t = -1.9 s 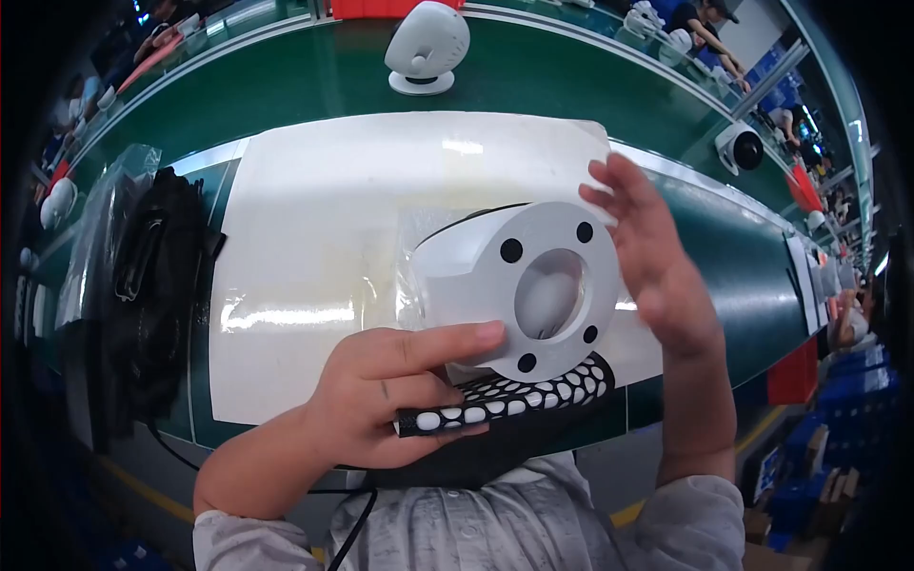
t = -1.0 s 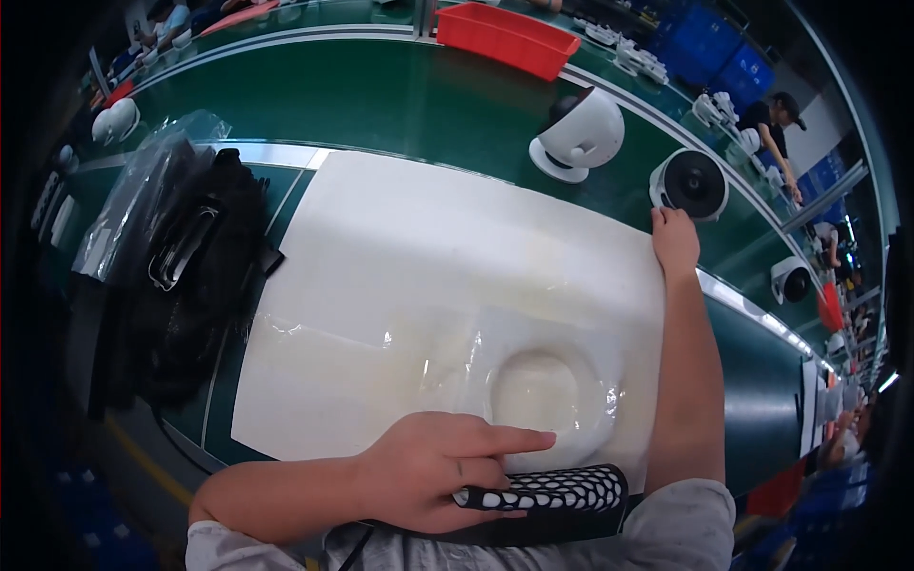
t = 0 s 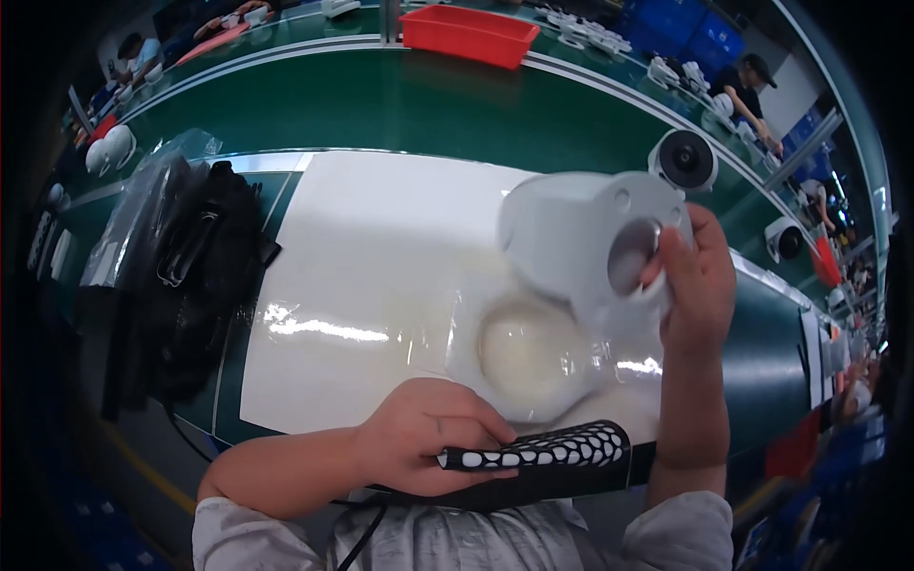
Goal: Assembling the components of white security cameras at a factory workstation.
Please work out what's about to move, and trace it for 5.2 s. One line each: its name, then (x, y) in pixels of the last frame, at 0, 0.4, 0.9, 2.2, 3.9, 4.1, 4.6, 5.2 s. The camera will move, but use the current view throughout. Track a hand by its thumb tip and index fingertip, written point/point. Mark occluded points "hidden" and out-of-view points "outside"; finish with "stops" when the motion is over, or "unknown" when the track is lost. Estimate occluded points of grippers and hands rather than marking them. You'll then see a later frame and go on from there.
white security camera: (593, 246) (565, 352) (565, 352) (565, 352) (552, 344) (549, 343) (560, 343) (560, 339)
left hand: (499, 467)/(492, 453) (498, 482)/(486, 468) (500, 470)/(509, 431) (502, 455)/(515, 440) (499, 466)/(527, 439) (501, 463)/(529, 436) (501, 461)/(508, 441) (495, 465)/(507, 442)
right hand: (665, 234)/(659, 214) (641, 392)/(646, 353) (577, 473)/(611, 439) (583, 483)/(625, 484) (598, 382)/(595, 351) (590, 402)/(592, 391) (568, 472)/(586, 419) (583, 474)/(585, 419)

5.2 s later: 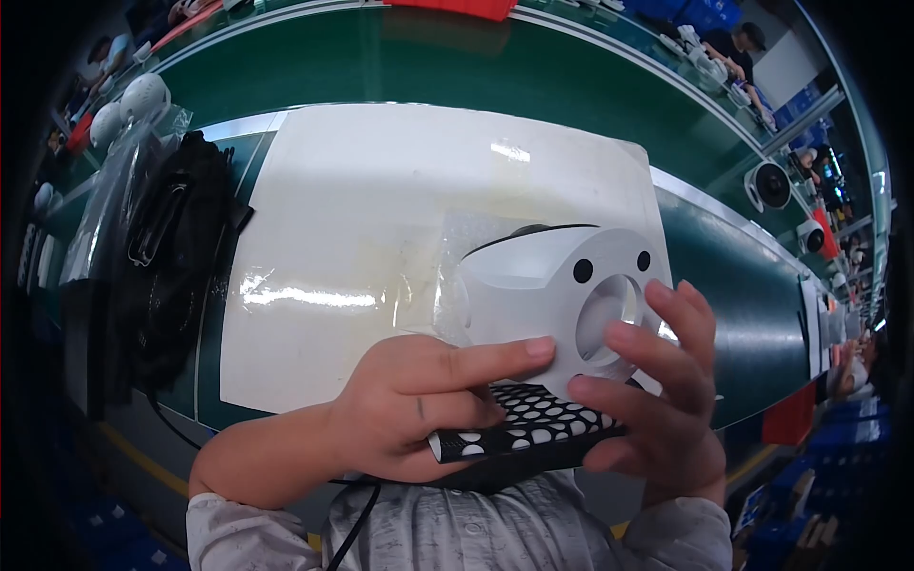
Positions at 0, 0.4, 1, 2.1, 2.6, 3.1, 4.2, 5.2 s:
white security camera: (557, 297) (563, 293) (570, 292) (580, 305) (554, 289) (548, 73) (708, 115) (708, 115)
black sheet of adhesive pads: (526, 435) (529, 431) (538, 424) (542, 440) (539, 427) (538, 412) (460, 355) (472, 345)
left hand: (482, 440)/(495, 417) (489, 431)/(500, 410) (498, 427)/(491, 409) (492, 445)/(486, 422) (489, 438)/(484, 416) (488, 435)/(499, 408) (444, 283)/(438, 254) (378, 504)/(373, 503)
right hand: (580, 457)/(584, 393) (578, 466)/(586, 387) (582, 455)/(564, 461) (645, 400)/(674, 312) (613, 330)/(622, 234) (570, 75)/(572, 72) (540, 338)/(519, 257) (541, 281)/(535, 222)

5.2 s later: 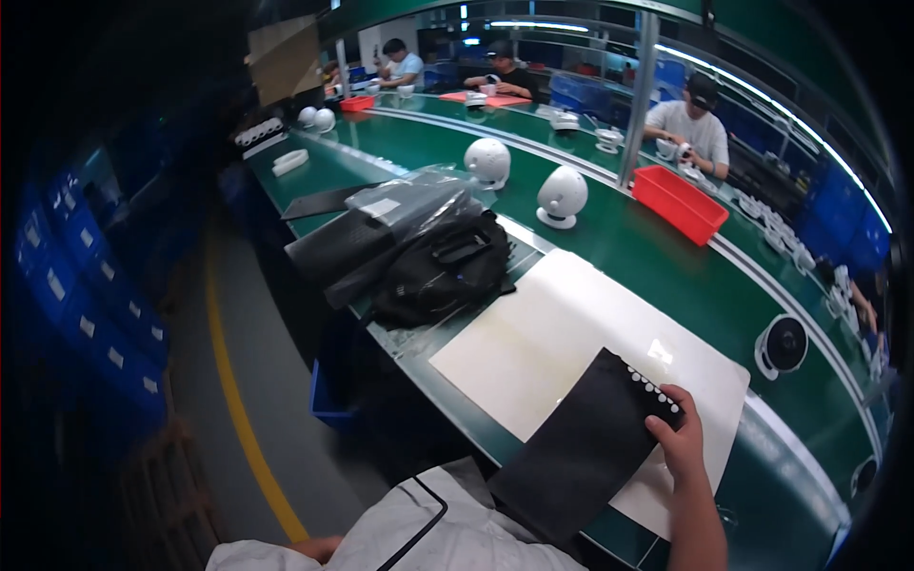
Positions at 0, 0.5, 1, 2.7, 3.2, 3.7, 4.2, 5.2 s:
black sheet of adhesive pads: (586, 445) (581, 447) (571, 444) (567, 446) (571, 448) (572, 449) (566, 445) (575, 448)
left hand: (371, 543)/(366, 541) (359, 532)/(352, 523) (382, 497)/(382, 482) (361, 508)/(356, 512) (368, 508)/(360, 499) (414, 523)/(427, 513) (379, 516)/(387, 513) (555, 409)/(553, 335)
right hand: (648, 422)/(660, 389) (636, 431)/(650, 398) (620, 423)/(632, 390) (626, 430)/(643, 398) (632, 428)/(650, 392) (631, 427)/(647, 394) (625, 430)/(641, 396) (628, 425)/(637, 397)

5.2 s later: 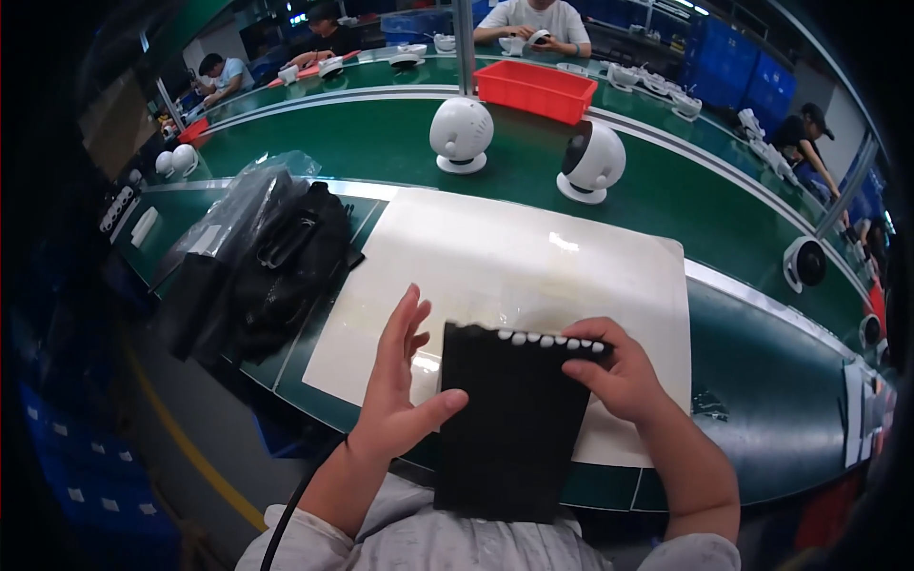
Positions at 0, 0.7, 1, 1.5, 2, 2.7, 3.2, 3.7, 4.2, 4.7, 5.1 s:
white security camera: (593, 160) (593, 160) (625, 164) (585, 305) (561, 345) (561, 345) (563, 342) (560, 345) (535, 343) (552, 336) (565, 346)
black sheet of adhesive pads: (511, 421) (501, 421) (501, 430) (505, 437) (515, 467) (524, 472) (566, 449) (559, 456) (543, 452) stops
left hand: (461, 395)/(422, 305) (457, 423)/(445, 394) (450, 436)/(436, 398) (475, 435)/(474, 406) (504, 451)/(515, 432) (516, 464)/(514, 450) (527, 449)/(528, 424) (508, 465)/(520, 437) (502, 460)/(517, 432) (512, 452)/(521, 424) (519, 452)/(521, 425)
right hand: (566, 371)/(566, 333) (605, 247)/(608, 227) (606, 209)/(616, 197) (662, 268)/(653, 260) (547, 448)/(547, 422) (527, 467)/(545, 469) (634, 315)/(671, 226) (593, 356)/(610, 307) (562, 359)/(560, 288) (576, 403)/(585, 399) (566, 459)/(593, 420)

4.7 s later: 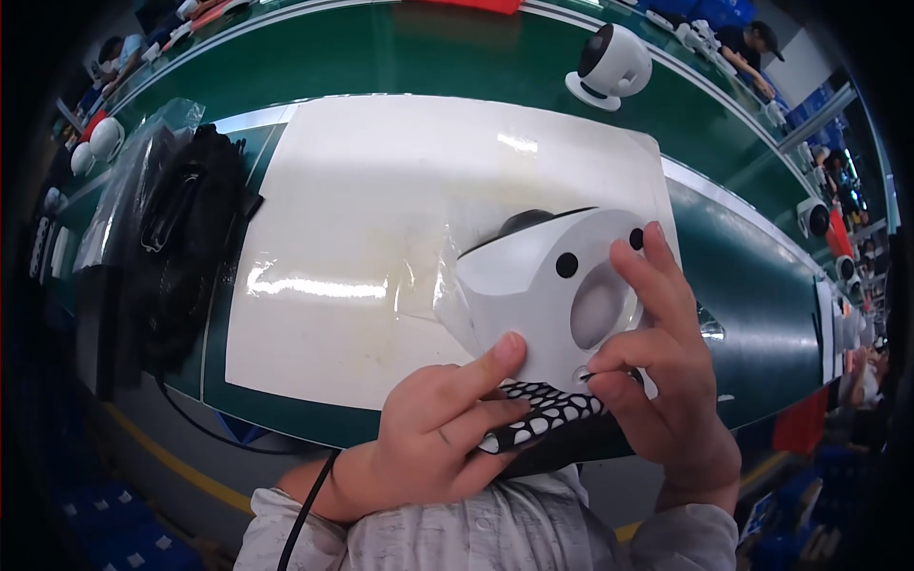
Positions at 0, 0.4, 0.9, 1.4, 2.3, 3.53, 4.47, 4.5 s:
white security camera: (550, 285) (572, 299) (580, 306) (575, 300) (574, 163) (741, 148) stops
white security camera: (611, 66) (611, 66) (611, 66) (611, 66) (611, 66) (668, 176) (518, 285) (518, 285)
black sheet of adhesive pads: (554, 425) (552, 429) (546, 432) (564, 426) (526, 422) (497, 403) (474, 417) (476, 418)
left hand: (506, 434)/(515, 404) (515, 434)/(514, 404) (530, 446)/(501, 420) (529, 444)/(494, 423) (479, 462)/(465, 431) (459, 427)/(440, 405) (450, 405)/(427, 383) (451, 404)/(429, 385)
right hand: (592, 376)/(603, 367) (584, 446)/(610, 388) (581, 437)/(585, 433) (646, 354)/(657, 347) (604, 129)/(598, 103) (705, 156)/(706, 149) (533, 408)/(539, 386) (536, 407)/(542, 388)

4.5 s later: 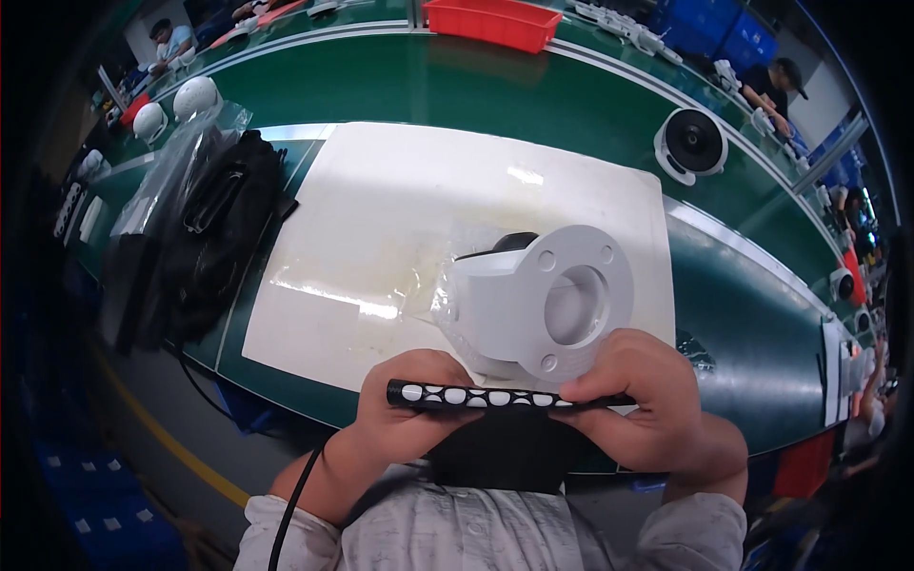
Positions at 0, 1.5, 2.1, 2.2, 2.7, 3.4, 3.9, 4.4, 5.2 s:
white security camera: (540, 303) (540, 303) (540, 303) (540, 303) (540, 303) (534, 322) (530, 321) (503, 322) (432, 323)
black sheet of adhesive pads: (503, 425) (501, 446) (444, 409) (463, 414) (529, 429) (532, 444) (527, 443) (496, 456) (433, 458)
left hand: (477, 414)/(459, 392) (495, 426)/(471, 416) (446, 411)/(429, 409) (438, 416)/(419, 396) (474, 438)/(423, 344) (481, 456)/(470, 428) (483, 455)/(468, 428) (451, 461)/(434, 432) (396, 465)/(378, 432)
right hand: (560, 418)/(570, 395) (547, 466)/(546, 497) (545, 501)/(524, 522) (555, 467)/(575, 485) (604, 252)/(664, 161) (626, 282)/(695, 154) (625, 309)/(698, 218) (581, 311)/(583, 258) (434, 279)/(481, 131)

